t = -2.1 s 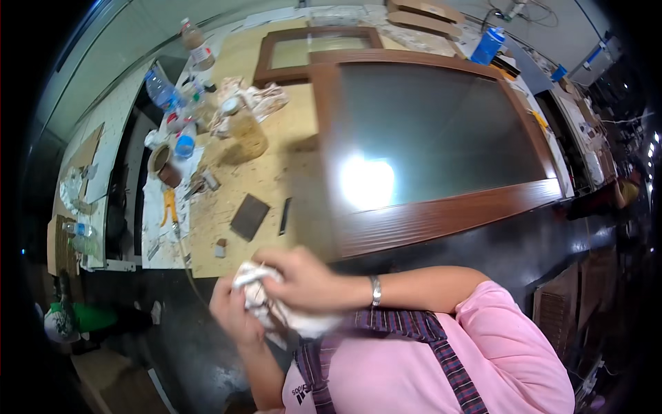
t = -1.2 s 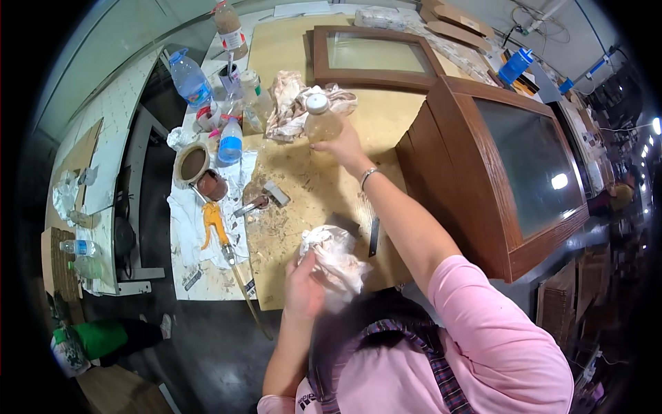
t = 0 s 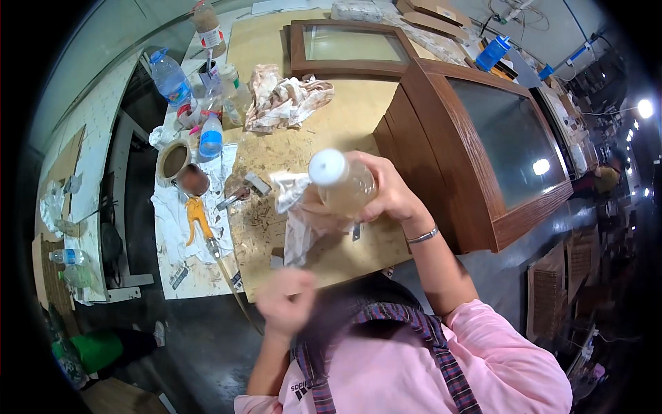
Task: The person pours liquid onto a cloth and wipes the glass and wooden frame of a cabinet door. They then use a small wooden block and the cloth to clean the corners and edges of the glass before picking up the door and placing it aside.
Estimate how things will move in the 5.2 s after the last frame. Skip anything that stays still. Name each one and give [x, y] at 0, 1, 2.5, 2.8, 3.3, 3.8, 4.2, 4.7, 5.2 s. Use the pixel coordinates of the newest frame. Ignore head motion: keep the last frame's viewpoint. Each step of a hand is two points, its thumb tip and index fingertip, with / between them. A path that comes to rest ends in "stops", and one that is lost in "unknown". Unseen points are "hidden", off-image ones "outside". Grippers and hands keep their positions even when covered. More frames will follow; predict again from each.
stained white cloth: [300, 215] [303, 237] [323, 207] [478, 207] [459, 240] [436, 276] [466, 258] [348, 91] hidden
white-capped bottle of yellowish liquid: [344, 183] [346, 214] [314, 138] stops
left hand: [311, 283]/[306, 271] [290, 230]/[287, 197] [303, 218]/[297, 165] [467, 240]/[499, 220] [488, 253]/[484, 223] [421, 266]/[416, 230] [468, 204]/[461, 177] [364, 69]/[363, 55] [512, 221]/[514, 196]
right hand: [358, 219]/[334, 168] [363, 222]/[353, 194] [338, 225]/[340, 214] [511, 248]/[525, 231] [502, 242]/[514, 217] [511, 233]/[521, 197] [506, 232]/[515, 198] [487, 242]/[497, 207] [492, 236]/[505, 214]

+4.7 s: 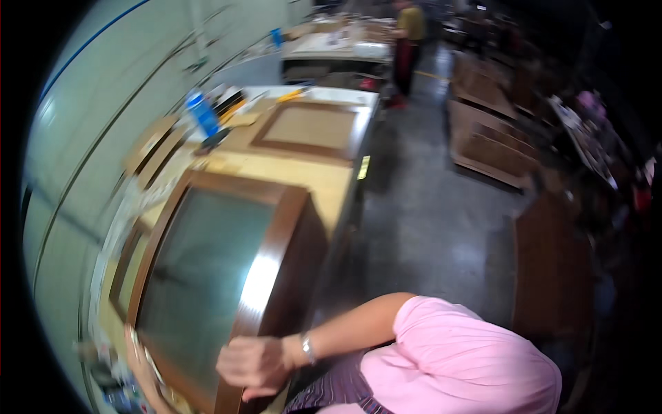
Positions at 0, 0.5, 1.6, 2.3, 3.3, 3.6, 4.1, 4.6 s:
stained white cloth: [148, 359] hidden [288, 297] [290, 315] outside [215, 389] [213, 399] [216, 377]
left hand: [136, 342]/[129, 328] [237, 384]/[221, 361] [246, 246]/[235, 225] [260, 286]/[256, 250] outside/[211, 399] [220, 398]/[190, 376] [237, 408]/[225, 381] [230, 383]/[233, 360]
right hand: [255, 397]/[230, 372] [246, 399]/[237, 372] [273, 196]/[275, 192] [283, 189]/[286, 186] [290, 179]/[288, 175] [300, 174]/[300, 169] [299, 172]/[298, 169] [298, 177]/[296, 173]

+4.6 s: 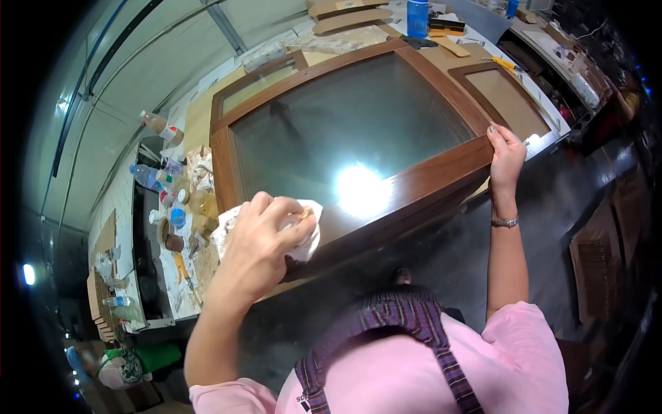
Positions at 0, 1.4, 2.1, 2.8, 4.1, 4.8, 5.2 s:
stained white cloth: [274, 228] [381, 90] [322, 77] [309, 74] [201, 173] [235, 166] [240, 190]
left hand: [282, 243]/[309, 226] [405, 126]/[427, 115] [337, 78]/[341, 60] [321, 87]/[335, 85] [192, 172]/[192, 164] [227, 176]/[232, 159] [234, 187]/[233, 187]
right hand: [489, 128]/[487, 124] [488, 164]/[476, 143] [491, 160]/[482, 143] [377, 50]/[381, 60] [376, 48]/[383, 55] stops

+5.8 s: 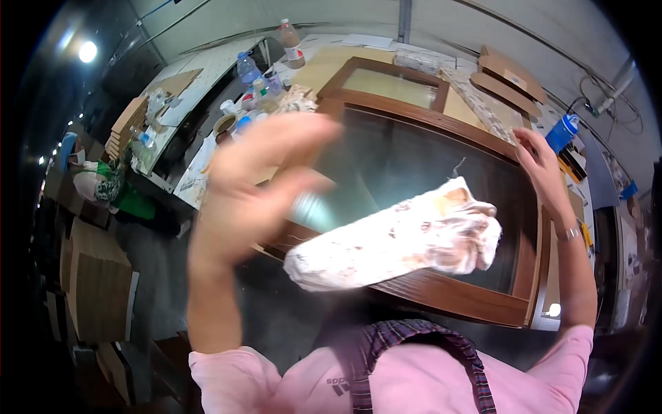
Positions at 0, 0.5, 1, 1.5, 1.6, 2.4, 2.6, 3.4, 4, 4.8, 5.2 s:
stained white cloth: [403, 240] [402, 237] [480, 227] [472, 264] [471, 267] [476, 269] [475, 270] [474, 268] [547, 263] [546, 313] [555, 309]
thin dark metal blade: hidden [281, 217] [287, 219] [296, 186] [296, 180] [314, 143] [323, 128] [340, 111] [471, 157] [503, 156] [439, 151]
left hand: [312, 174]/[321, 130] [261, 211]/[261, 209] [276, 224]/[275, 219] [290, 187]/[292, 182] [290, 182]/[290, 178] [302, 149]/[300, 147] [308, 137]/[307, 136] [329, 119]/[326, 118] [459, 157]/[461, 155] [488, 152]/[490, 151] [472, 260]/[484, 258]
right hand: [517, 151]/[514, 134] [454, 228]/[454, 225] [498, 252]/[503, 247] [466, 306]/[479, 278] [465, 309]/[478, 282] [465, 313]/[476, 291] [462, 312]/[472, 290] [463, 311]/[475, 291] [545, 287]/[558, 289] [554, 315]/[556, 322] [566, 311]/[566, 320]

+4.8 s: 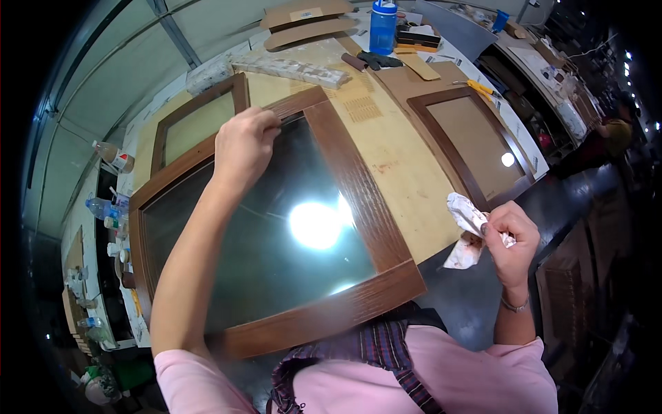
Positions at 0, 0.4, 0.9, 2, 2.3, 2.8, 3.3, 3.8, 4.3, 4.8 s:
stained white cloth: [471, 231] [480, 220] [468, 195] [249, 226] [274, 123] [216, 290] [173, 198] [122, 223] [205, 270] [225, 263]
thin dark metal blade: [283, 121] [206, 192] [137, 288] hidden hidden hidden hidden hidden [196, 316] [196, 316]
left hand: [271, 130]/[272, 127] [311, 263]/[319, 254] [136, 304]/[130, 294] [185, 351]/[177, 314] [185, 350]/[176, 317] [213, 321]/[198, 283] [167, 206]/[171, 192] [112, 235]/[114, 217] [127, 301]/[125, 293] [184, 318]/[177, 308]
right hand: [484, 226]/[491, 233] [496, 213]/[505, 223] [491, 188]/[498, 199] [283, 255]/[252, 240] [310, 158]/[303, 150] [318, 134]/[344, 110] [337, 131]/[369, 127] [340, 124]/[368, 120] [210, 267]/[190, 221] [230, 264]/[214, 243]

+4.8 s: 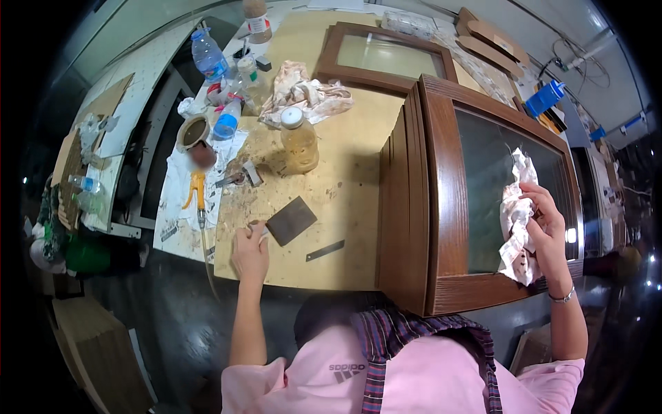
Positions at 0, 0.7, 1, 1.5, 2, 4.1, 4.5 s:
stained white cloth: [519, 219] [513, 219] [505, 220] [504, 221] [503, 220] [491, 199] hidden
small brown and gray block: [253, 229] [374, 95] [400, 86] [405, 74] [408, 66] hidden hidden
left hand: [263, 243]/[259, 227] [372, 105]/[371, 95] [393, 91]/[398, 78] [393, 79]/[407, 69] [398, 68]/[411, 64] [348, 337]/[355, 311] [453, 225]/[485, 185]
right hand: [530, 223]/[521, 199] [525, 227]/[521, 207] [510, 238]/[509, 212] [508, 241]/[509, 215] [507, 243]/[509, 215] [477, 225]/[487, 208] [491, 181]/[504, 175]

